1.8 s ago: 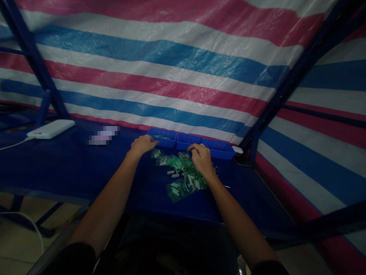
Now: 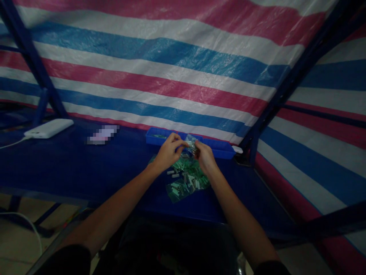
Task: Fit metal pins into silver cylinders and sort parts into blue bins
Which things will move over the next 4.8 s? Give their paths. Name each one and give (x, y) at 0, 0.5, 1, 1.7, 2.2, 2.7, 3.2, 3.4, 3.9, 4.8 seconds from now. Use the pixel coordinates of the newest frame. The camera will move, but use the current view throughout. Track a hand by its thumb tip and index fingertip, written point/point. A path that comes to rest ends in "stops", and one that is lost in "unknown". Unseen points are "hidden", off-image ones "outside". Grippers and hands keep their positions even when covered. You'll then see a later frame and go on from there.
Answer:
small green bag of parts: (190, 143) (180, 145) (159, 135) hidden hidden hidden hidden hidden hidden hidden
small green bag of parts: hidden hidden (182, 158) (192, 142) (191, 142) (188, 138) (187, 140) (183, 140) (187, 145) (162, 136)
left hand: (184, 147)/(188, 146) (178, 140)/(178, 144) (182, 153)/(178, 154) (188, 152)/(191, 150) unknown
right hand: (197, 138)/(192, 147) (189, 151)/(179, 144) (190, 150)/(186, 149) (197, 145)/(195, 150) (194, 146)/(192, 149) (195, 144)/(191, 142) (197, 146)/(189, 139) (192, 144)/(185, 146) (193, 145)/(188, 146) (192, 145)/(199, 153)

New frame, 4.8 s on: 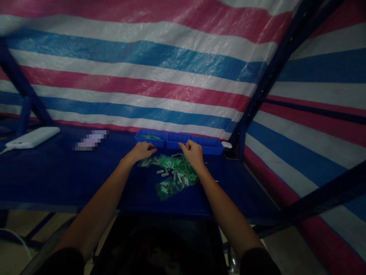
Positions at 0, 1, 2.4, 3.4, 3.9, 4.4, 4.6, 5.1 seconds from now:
small green bag of parts: hidden (177, 142) (166, 149) (161, 139) (173, 143) (175, 147) (175, 145) (168, 146)
left hand: (157, 150)/(156, 150) (173, 148)/(173, 150) (165, 144)/(165, 151) (157, 141)/(162, 140) (168, 146)/(173, 149) (168, 148)/(173, 147) (169, 149)/(173, 145) (164, 147)/(167, 151)
right hand: (179, 144)/(187, 151) (178, 144)/(176, 150) (173, 152)/(166, 151) (180, 140)/(175, 146) (178, 145)/(177, 143) (178, 142)/(174, 151) (177, 143)/(176, 148) (175, 148)/(169, 146)

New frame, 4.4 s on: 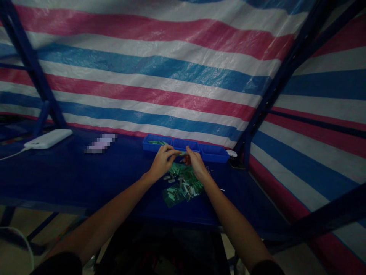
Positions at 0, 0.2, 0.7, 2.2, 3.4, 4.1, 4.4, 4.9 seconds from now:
small green bag of parts: (182, 154) (182, 152) (175, 152) (159, 143) hidden hidden hidden hidden
small green bag of parts: hidden hidden hidden (169, 162) (176, 152) (182, 147) (175, 153) (152, 138)
left hand: (176, 154)/(181, 153) (177, 156)/(180, 152) (172, 153)/(174, 157) (170, 157)/(170, 158) (174, 148)/(176, 152) (176, 151)/(178, 151) (172, 145)/(169, 153) (173, 155)/(170, 163)
right hand: (185, 148)/(182, 158) (185, 150)/(183, 155) (183, 155)/(177, 152) (174, 177)/(170, 168) (187, 154)/(179, 149) (185, 149)/(179, 150) (184, 157)/(176, 147) (196, 153)/(194, 154)

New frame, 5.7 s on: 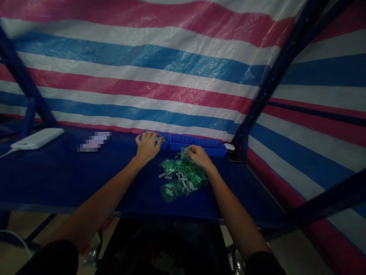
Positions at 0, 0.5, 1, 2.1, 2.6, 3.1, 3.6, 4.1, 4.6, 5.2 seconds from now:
small green bag of parts: (185, 154) (190, 157) (180, 157) (184, 145) (198, 144) (192, 146) (174, 153) (195, 140) (180, 145) (168, 144)
small green bag of parts: (168, 166) (173, 162) (144, 163) stops
larger green bag of cylinders: (169, 192) (169, 192) (169, 192) (169, 192) (169, 193) (160, 194) stops
left hand: (163, 140)/(161, 139) (179, 167)/(180, 162) (159, 145)/(164, 144) (180, 157)/(181, 153) (184, 183)/(182, 174) (163, 152)/(165, 150) (170, 146)/(169, 145) (186, 173)/(188, 166) (175, 146)/(178, 152) (162, 145)/(164, 142)
right hand: (187, 152)/(185, 152) (192, 144)/(191, 145) (177, 155)/(176, 152) (188, 146)/(189, 139) (199, 146)/(199, 144) (196, 143)/(195, 144) (180, 151)/(174, 153) (202, 139)/(198, 138) (187, 146)/(184, 146) (179, 139)/(177, 150)

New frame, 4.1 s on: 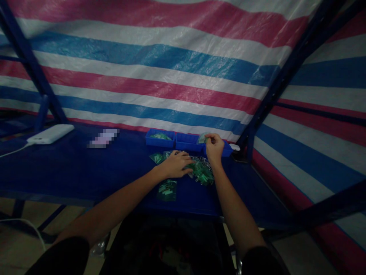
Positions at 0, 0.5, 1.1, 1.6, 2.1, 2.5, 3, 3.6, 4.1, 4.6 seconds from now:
small green bag of parts: (202, 139) (187, 144) (175, 142) (177, 143) (171, 141) (183, 143) (171, 136) (160, 136) hidden hidden
small green bag of parts: (167, 155) (167, 155) (167, 155) (167, 155) (167, 155) (167, 155) (167, 155) (171, 157) (184, 142) (178, 147)
left hand: (192, 172)/(194, 165) (183, 144)/(184, 151) (169, 143)/(171, 140) (172, 139)/(177, 149) (169, 140)/(170, 140) (176, 146)/(179, 145) (169, 136)/(168, 139) (171, 154)/(168, 153) (180, 148)/(180, 148) (177, 144)/(173, 147)
right hand: (208, 139)/(205, 137) (194, 145)/(191, 144) (187, 137)/(183, 149) (184, 146)/(183, 144) (185, 141)/(185, 143) (186, 144)/(188, 137) (188, 144)/(185, 141) (203, 144)/(199, 143) (184, 141)/(185, 148) (185, 147)/(180, 145)

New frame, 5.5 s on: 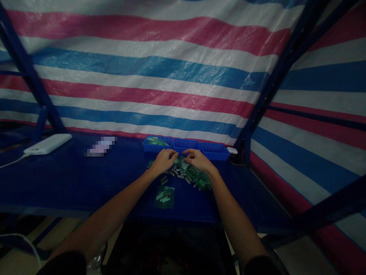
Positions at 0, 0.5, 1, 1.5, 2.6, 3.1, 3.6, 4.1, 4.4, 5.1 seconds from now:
small green bag of parts: (180, 160) (178, 154) (175, 157) (174, 154) (179, 150) (180, 148) (178, 153) (179, 151) (178, 148) (166, 140)
left hand: (178, 153)/(178, 156) (178, 151)/(177, 152) (176, 150)/(176, 149) (173, 145)/(174, 157) (172, 154)/(174, 146) (174, 148)/(175, 150) (176, 154)/(175, 153) (176, 152)/(174, 151) (173, 145)/(176, 154) (164, 136)/(160, 134)
right hand: (185, 160)/(182, 154) (182, 151)/(181, 146) (176, 159)/(178, 157) (180, 155)/(177, 155) (183, 153)/(182, 151) (184, 150)/(182, 149) (182, 149)/(181, 151) (184, 148)/(182, 152) (183, 149)/(181, 151) (179, 154)/(177, 154)

